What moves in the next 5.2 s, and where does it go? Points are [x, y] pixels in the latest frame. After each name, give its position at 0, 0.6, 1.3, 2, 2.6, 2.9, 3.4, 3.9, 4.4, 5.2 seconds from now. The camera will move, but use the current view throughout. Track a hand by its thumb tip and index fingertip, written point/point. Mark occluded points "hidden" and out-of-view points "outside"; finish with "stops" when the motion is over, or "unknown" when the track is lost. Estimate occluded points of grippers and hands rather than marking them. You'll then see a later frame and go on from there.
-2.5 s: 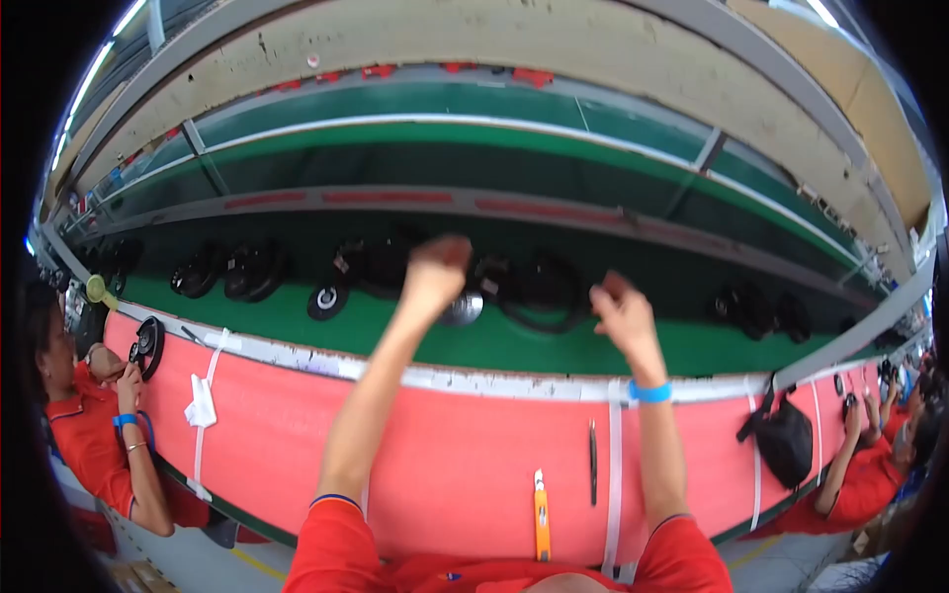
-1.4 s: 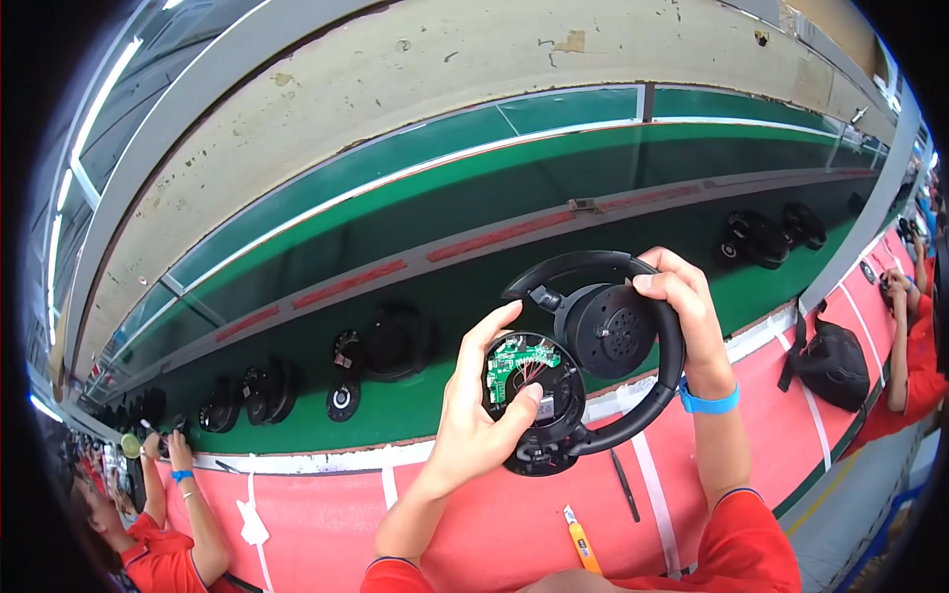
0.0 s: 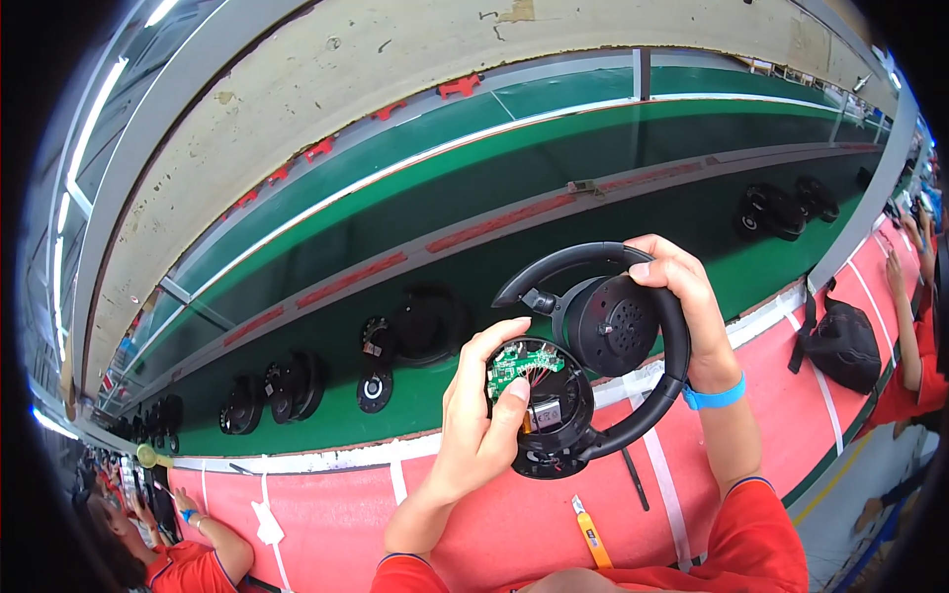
black headphones with open earcup: [593, 353] [598, 352] [607, 343] [628, 327] [602, 384] [636, 316] [664, 247] [696, 241] stops
black headphones with open earcup: [415, 326] [415, 326] [415, 326] [415, 326] [415, 326] [415, 326] [415, 326] [406, 352] [540, 322] [522, 344]
right hand: [645, 265]/[623, 260] [651, 270]/[628, 259] [685, 270]/[656, 248] [704, 261]/[679, 233] [692, 312]/[670, 270] [689, 243]/[677, 227] [687, 216]/[699, 204] [581, 266]/[578, 276] [605, 278]/[588, 289] [602, 288]/[584, 303]

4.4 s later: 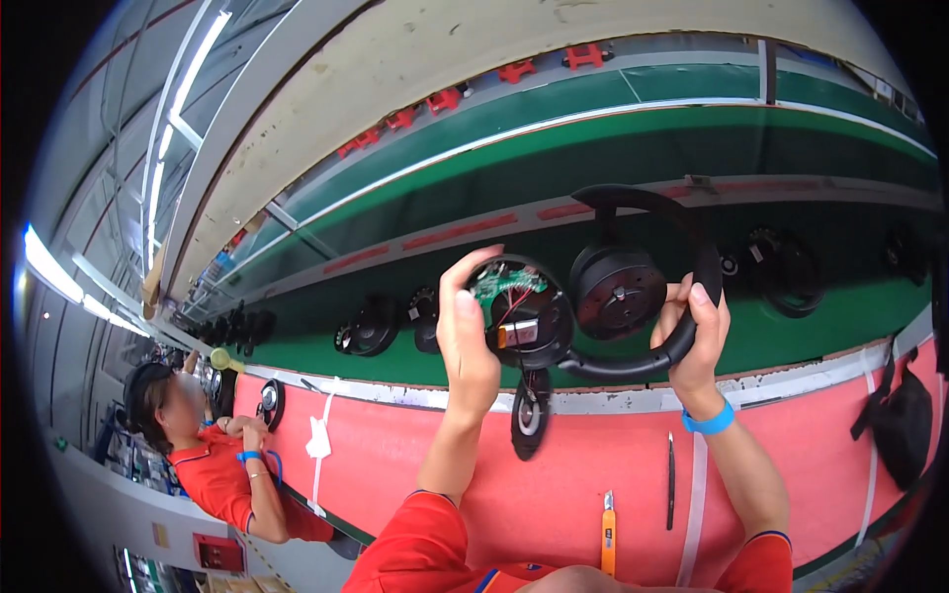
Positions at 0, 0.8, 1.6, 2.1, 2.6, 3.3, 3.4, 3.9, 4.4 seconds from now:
black headphones with open earcup: [601, 289] [596, 302] [604, 302] [604, 303] [670, 253] [640, 290] [641, 288] [685, 262] [625, 338]
left hand: [459, 292]/[483, 253] [483, 322]/[486, 273] [514, 321]/[499, 274] [519, 325]/[499, 277] [510, 293]/[626, 326] [538, 419]/[564, 385] [540, 419]/[567, 386] [499, 358]/[494, 325] [497, 331]/[499, 298]
right hand: [699, 283]/[681, 291] [694, 293]/[675, 304] [699, 292]/[679, 301] [705, 287]/[683, 302] [775, 263]/[748, 277] [750, 272]/[724, 282] [751, 271]/[725, 281] [790, 253]/[769, 265] [733, 277]/[720, 284]

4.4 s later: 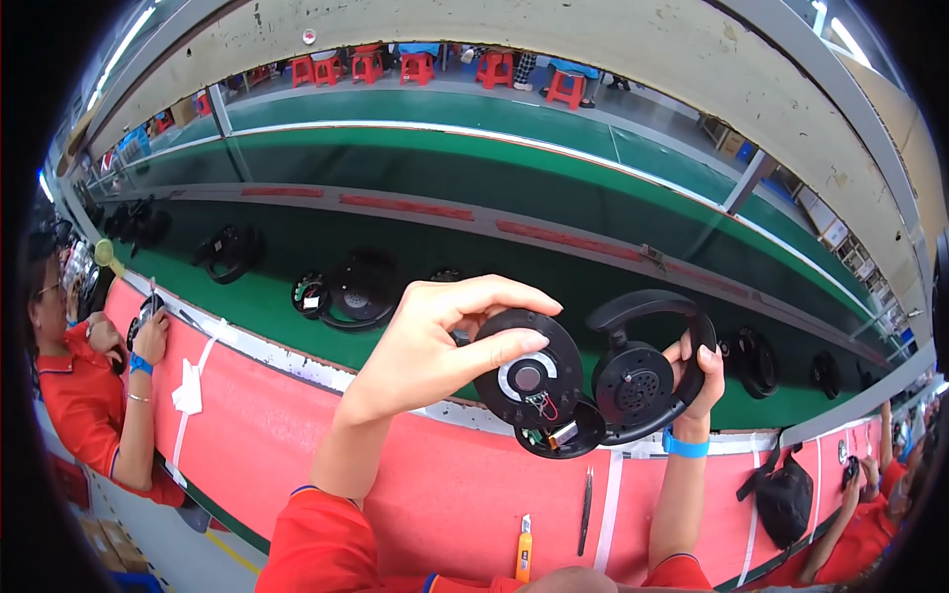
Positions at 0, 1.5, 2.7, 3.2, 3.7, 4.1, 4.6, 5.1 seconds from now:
black headphones with open earcup: [623, 378] [744, 342] stops
black headphones with open earcup: [448, 276] [525, 338] [648, 385] [651, 387] [656, 388] [659, 389] [657, 386] [648, 387]
left hand: [529, 342]/[541, 308] [475, 307]/[482, 294] [543, 459]/[552, 434] [537, 465]/[560, 432] [538, 469]/[564, 434] [535, 473]/[573, 428] [504, 457]/[556, 437] [535, 400]/[545, 401]
right hand: [702, 350]/[683, 352] [579, 346]/[586, 344] [715, 358]/[697, 356] [719, 355]/[697, 357] [723, 357]/[701, 359] [723, 362]/[701, 361] [726, 356]/[705, 359] [731, 359]/[711, 360]

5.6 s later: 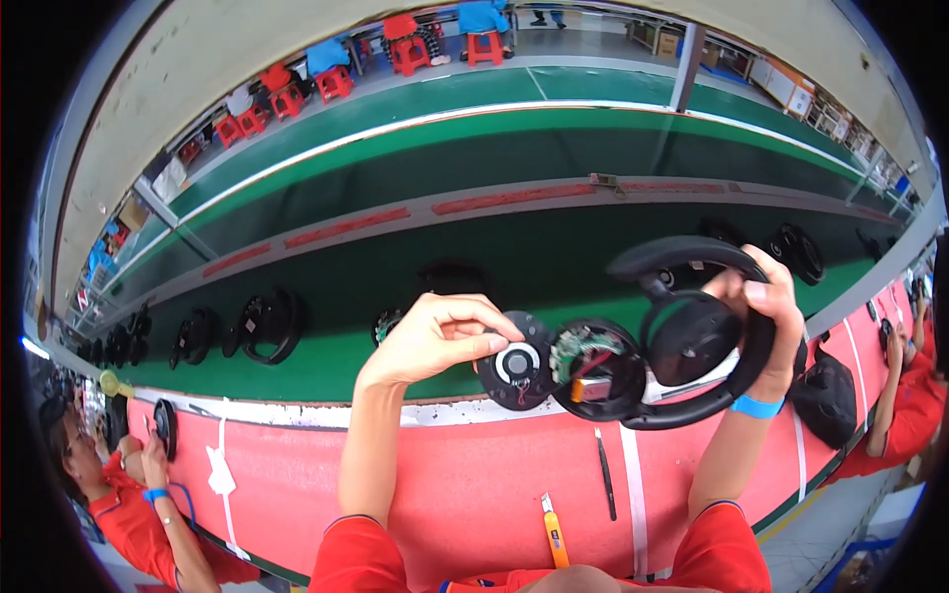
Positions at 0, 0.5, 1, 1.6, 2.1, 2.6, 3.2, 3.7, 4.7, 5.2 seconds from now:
black headphones with open earcup: [670, 338] [653, 363] [651, 346] [785, 247] stops
black headphones with open earcup: [445, 282] [445, 282] [445, 282] [445, 282] [445, 282] [519, 303] [497, 293] [559, 300] [555, 284] [533, 352]
left hand: [502, 349]/[514, 336] [487, 343]/[501, 335] [489, 357]/[505, 343] [474, 299]/[474, 289] [452, 299]/[440, 304] [437, 315]/[431, 317] [414, 278]/[416, 274] [442, 258]/[452, 254] [459, 283]/[521, 282] [467, 358]/[472, 291]
right hand: [754, 288]/[739, 285] [722, 326]/[703, 313] [705, 303]/[692, 298] [629, 289]/[637, 258] [584, 472]/[592, 439] [583, 376]/[593, 353] [563, 286]/[578, 278] [642, 249]/[620, 263] [751, 233]/[725, 259] [768, 265]/[736, 290]

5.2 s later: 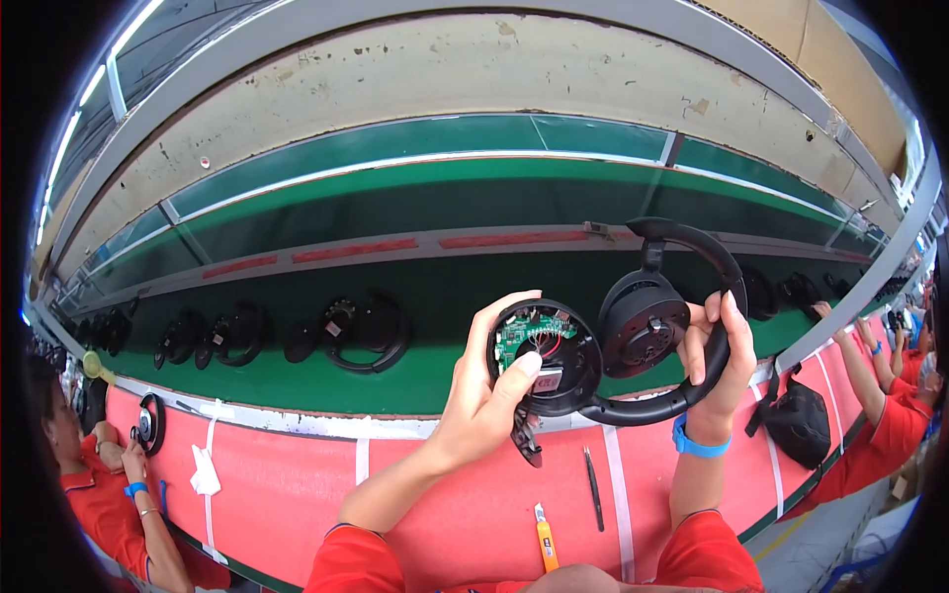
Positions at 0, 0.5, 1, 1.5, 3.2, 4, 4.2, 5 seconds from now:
black headphones with open earcup: [623, 326] [610, 330] [590, 333] [570, 336] [500, 331] [472, 333] [478, 345] [498, 352]
left hand: [536, 355]/[533, 311] [517, 348]/[507, 310] [510, 347]/[499, 317] [507, 347]/[496, 320] [479, 367]/[501, 340] [423, 318]/[434, 299] [421, 332]/[434, 314] [457, 346]/[474, 328]
right hand: [737, 298]/[714, 316] [726, 298]/[702, 315] [715, 298]/[690, 308] [705, 300]/[681, 303] [698, 288]/[674, 293] [713, 289]/[691, 293] stops

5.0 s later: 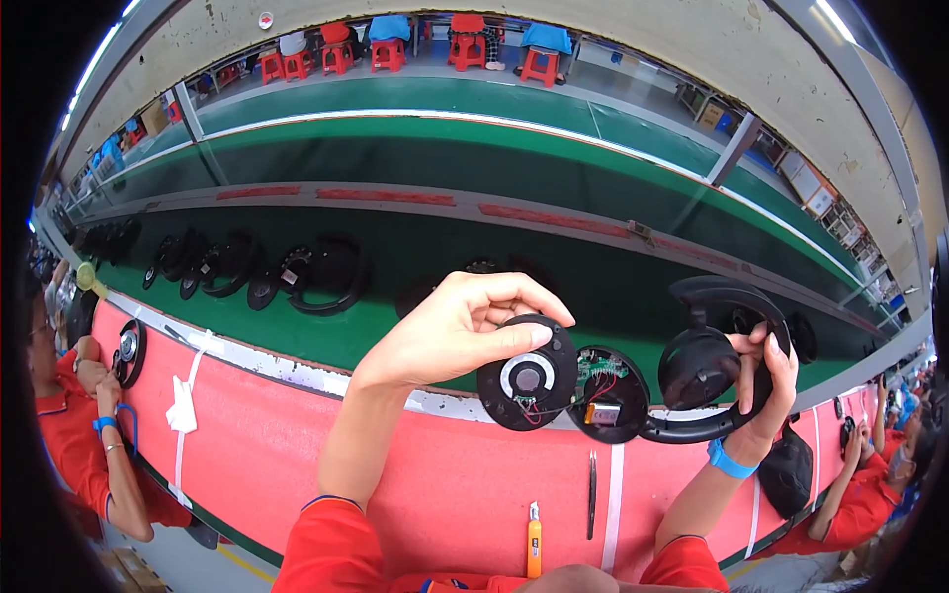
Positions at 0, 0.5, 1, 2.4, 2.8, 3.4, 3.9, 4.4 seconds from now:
black headphones with open earcup: [682, 368] [702, 308] [759, 331] stops
black headphones with open earcup: [504, 270] [504, 270] [554, 312] [807, 352] [807, 347] [761, 359] [724, 349] [748, 369]
left hand: [547, 337]/[565, 321] [506, 289]/[504, 278] [493, 296]/[479, 285] [581, 341]/[591, 299] [587, 339]/[591, 301] [571, 317]/[581, 336] [552, 402]/[557, 405] [514, 314]/[527, 293]
right hand: [778, 341]/[760, 337] [734, 313]/[725, 316] [580, 331]/[587, 326] [726, 329]/[702, 312] [726, 330]/[700, 311] [740, 336]/[704, 321] [739, 334]/[709, 313] [736, 332]/[718, 329]

